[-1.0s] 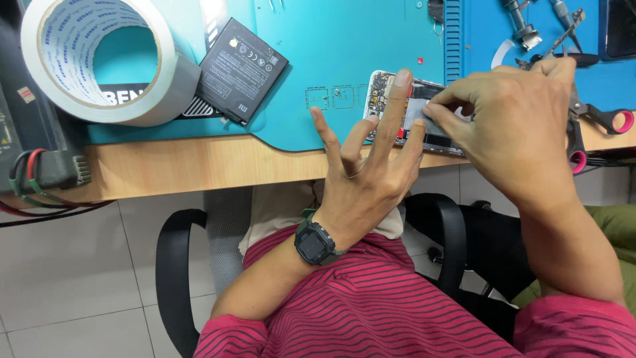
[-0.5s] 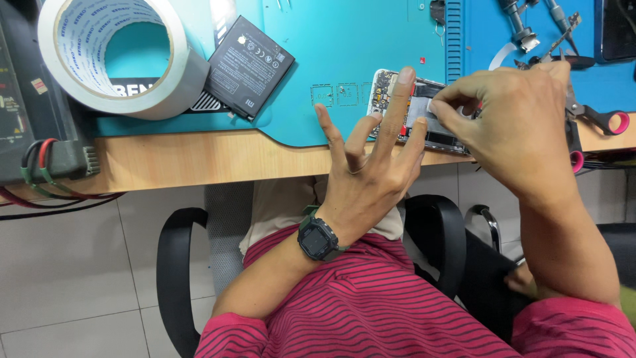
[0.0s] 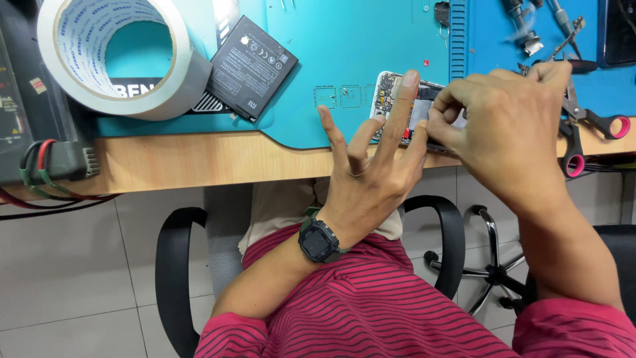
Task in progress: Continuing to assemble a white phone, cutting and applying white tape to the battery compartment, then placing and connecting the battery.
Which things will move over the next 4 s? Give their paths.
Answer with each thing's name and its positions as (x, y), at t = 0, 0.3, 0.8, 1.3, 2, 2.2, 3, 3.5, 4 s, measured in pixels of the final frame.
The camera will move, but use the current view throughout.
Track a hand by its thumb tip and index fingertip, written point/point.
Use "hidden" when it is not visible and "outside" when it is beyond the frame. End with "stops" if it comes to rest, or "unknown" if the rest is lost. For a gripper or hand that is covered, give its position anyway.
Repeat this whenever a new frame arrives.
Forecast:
black phone battery: (251, 68) (251, 68) (251, 68) (251, 68) (251, 68) (265, 64) (453, 173) (467, 120) (454, 119)
white tape backing strip: (429, 113) (433, 113) (456, 111) (575, 71) hidden hidden hidden hidden hidden
left hand: (414, 131)/(420, 143) (417, 130)/(423, 137) (403, 146)/(432, 124) (396, 133)/(423, 133) (286, 95)/(245, 11) (280, 87)/(248, 39) (468, 187)/(484, 174) (417, 162)/(403, 131) (405, 143)/(397, 136)
right hand: (440, 107)/(448, 127) (441, 117)/(448, 126) (484, 117)/(477, 123) (597, 88)/(591, 86) (537, 115)/(545, 106) (545, 125)/(552, 118) (441, 216)/(455, 187) (469, 161)/(493, 128) (455, 163)/(479, 124)

